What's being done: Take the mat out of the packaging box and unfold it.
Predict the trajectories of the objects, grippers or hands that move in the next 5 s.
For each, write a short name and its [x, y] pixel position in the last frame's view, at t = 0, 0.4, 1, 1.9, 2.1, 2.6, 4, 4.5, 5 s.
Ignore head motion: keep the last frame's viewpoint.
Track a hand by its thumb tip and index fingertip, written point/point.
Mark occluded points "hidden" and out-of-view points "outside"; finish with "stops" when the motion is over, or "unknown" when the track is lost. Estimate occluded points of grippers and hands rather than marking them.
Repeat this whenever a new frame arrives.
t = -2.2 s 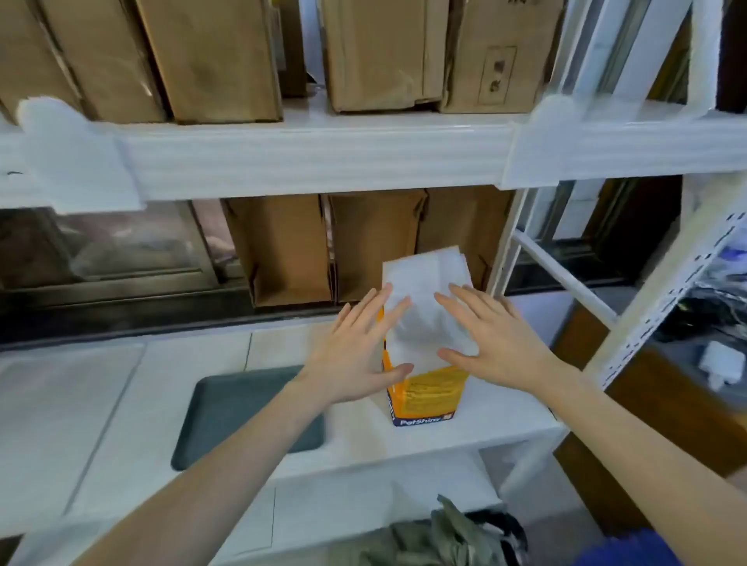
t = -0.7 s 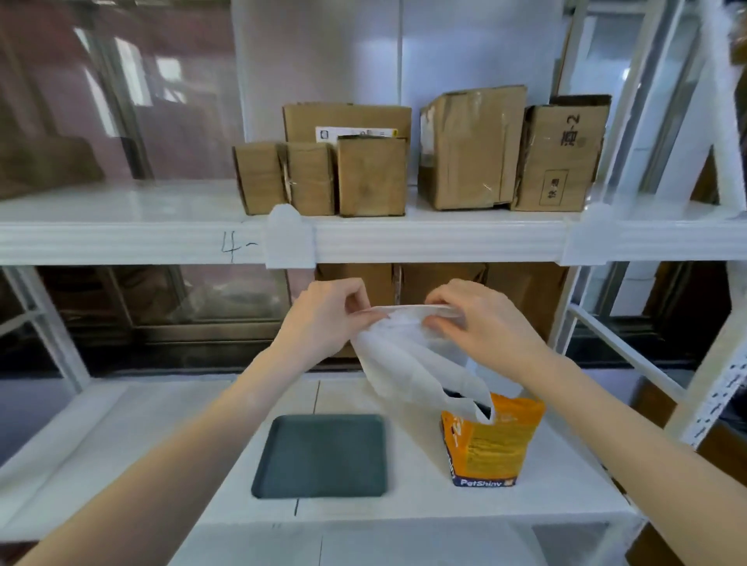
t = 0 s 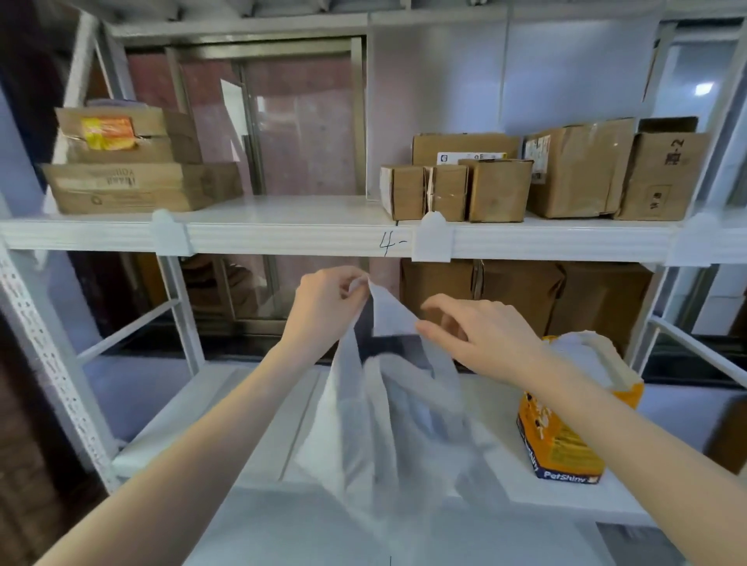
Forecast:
grey pet pad with white border: [391, 414] [371, 436] [422, 433] [372, 414] [368, 368] [383, 363] [396, 412] [413, 453] [421, 476]
left hand: [361, 281]/[371, 281] [361, 271]/[370, 271] [361, 306]/[349, 310] [358, 311]/[350, 321] [339, 293]/[335, 303] [388, 331]/[370, 304] [415, 377]/[408, 353] [328, 350]/[326, 369] [298, 358]/[275, 352]
right hand: [417, 323]/[416, 302] [392, 339]/[395, 282] [421, 311]/[414, 325] [409, 364]/[426, 323] [373, 412]/[400, 336] [401, 341]/[395, 333] [406, 336]/[395, 340] [468, 356]/[462, 363] [532, 367]/[536, 358]

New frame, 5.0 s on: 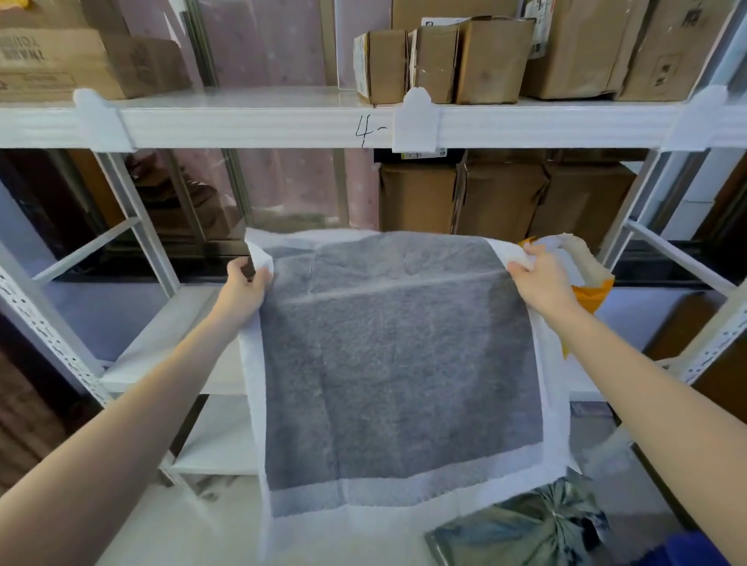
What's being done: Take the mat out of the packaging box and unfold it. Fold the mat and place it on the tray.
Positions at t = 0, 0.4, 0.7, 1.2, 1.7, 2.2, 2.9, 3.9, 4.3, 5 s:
grey pet pad with white border: [403, 368] [430, 347] [431, 325] [413, 303] [423, 293] [426, 312] [349, 317] [385, 312] [385, 328] [395, 292]
left hand: [273, 264]/[248, 260] [298, 295]/[299, 268] [275, 278]/[269, 268] [284, 237]/[284, 238] [285, 255]/[287, 255] [412, 309]/[396, 290] [351, 253]/[388, 237] [340, 224]/[351, 222] [322, 278]/[324, 275] [341, 277]/[344, 276]
right hand: [514, 262]/[518, 255] [541, 240]/[520, 225] [565, 227]/[531, 234] [525, 237]/[530, 229] [512, 186]/[518, 198] [445, 158]/[453, 169] [412, 248]/[399, 220] [414, 287]/[414, 287] [427, 304]/[429, 311] [440, 275]/[427, 272]

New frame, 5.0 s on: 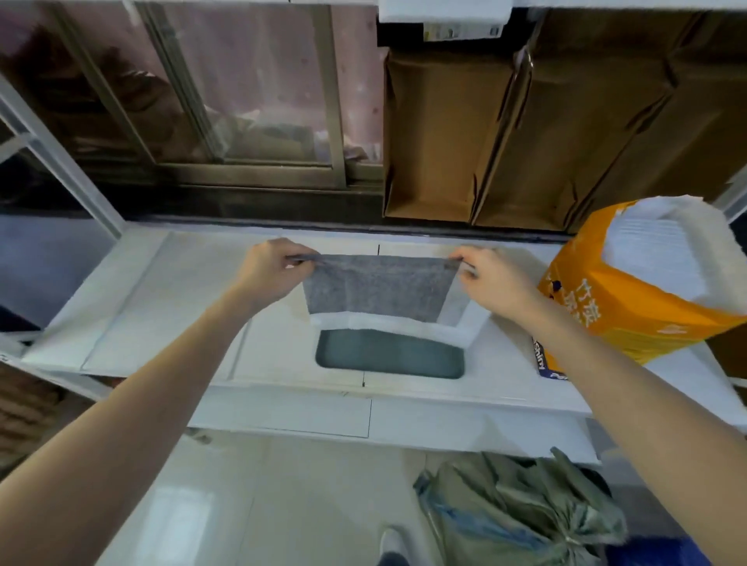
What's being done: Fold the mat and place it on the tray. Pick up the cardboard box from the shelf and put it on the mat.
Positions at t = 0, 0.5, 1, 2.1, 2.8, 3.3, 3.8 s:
grey pet pad with white border: [391, 298] [399, 296] [389, 326] [386, 362] stops
left hand: [308, 263]/[315, 257] [324, 326]/[333, 315] [319, 365]/[324, 347] [357, 315]/[354, 270] [216, 224]/outside unknown
right hand: [468, 266]/[448, 257] [459, 332]/[435, 312] [446, 369]/[421, 345] [409, 320]/[412, 277] [422, 236]/[414, 16] unknown

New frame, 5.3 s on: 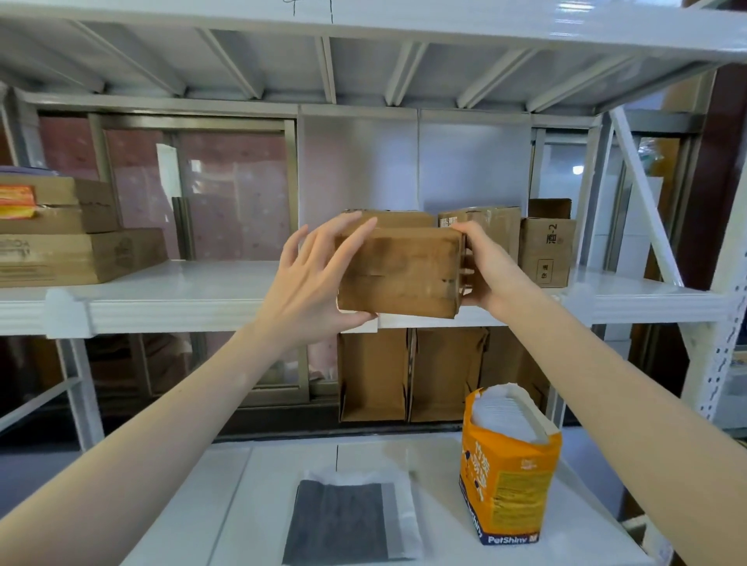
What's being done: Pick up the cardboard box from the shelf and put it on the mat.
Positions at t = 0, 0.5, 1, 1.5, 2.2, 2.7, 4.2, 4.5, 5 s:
plain small cardboard box: [400, 272] [397, 273] [408, 341] [391, 442] [362, 471] [359, 473] [351, 494] stops
left hand: [375, 313]/[368, 221] [377, 316]/[361, 226] [369, 324]/[369, 318] [361, 396]/[359, 421] [326, 456]/[334, 482] [317, 481]/[304, 481] [330, 519]/[339, 487] [335, 508]/[341, 465] [337, 475]/[347, 428]
right hand: [449, 227]/[437, 248] [452, 234]/[436, 257] [450, 260]/[422, 283] [421, 383]/[408, 399] [390, 490]/[387, 418] [374, 490]/[370, 441] [362, 502]/[360, 482] [368, 490]/[367, 462] [381, 460]/[380, 423]

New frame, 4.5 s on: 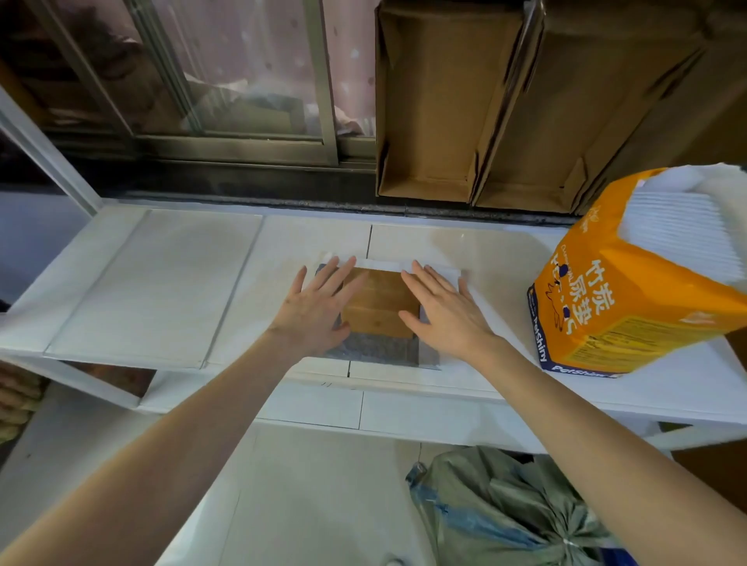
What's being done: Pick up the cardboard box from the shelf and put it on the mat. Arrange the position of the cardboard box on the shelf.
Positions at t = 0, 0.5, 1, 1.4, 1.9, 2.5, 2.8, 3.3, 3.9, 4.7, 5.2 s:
left hand: [352, 321]/[364, 268] [337, 312]/[362, 230] unknown
right hand: [401, 307]/[405, 267] [428, 303]/[436, 226] unknown

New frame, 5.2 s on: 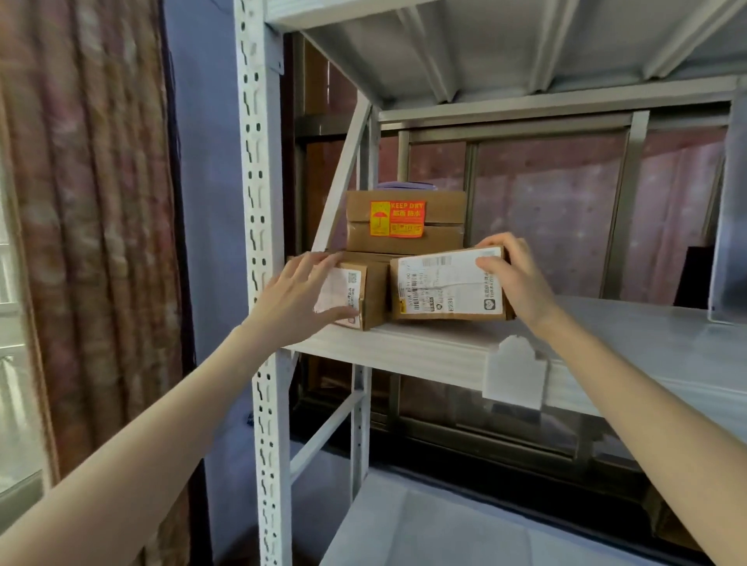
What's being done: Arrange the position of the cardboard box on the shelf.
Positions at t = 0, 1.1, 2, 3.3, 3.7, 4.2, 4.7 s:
small cardboard box with shipping label: [451, 284] [434, 298] stops
wide cardboard box with shipping label: outside outside outside [659, 280] [595, 271] [591, 269] [629, 269]
left hand: [358, 309]/[338, 249] [580, 283]/[564, 201] outside [604, 259]/[601, 217] [541, 232]/[546, 204] [555, 247]/[562, 211] outside
right hand: [478, 256]/[475, 253] [654, 276]/[676, 216] outside [711, 271]/[691, 234] [626, 268]/[616, 235] [621, 263]/[615, 216] outside

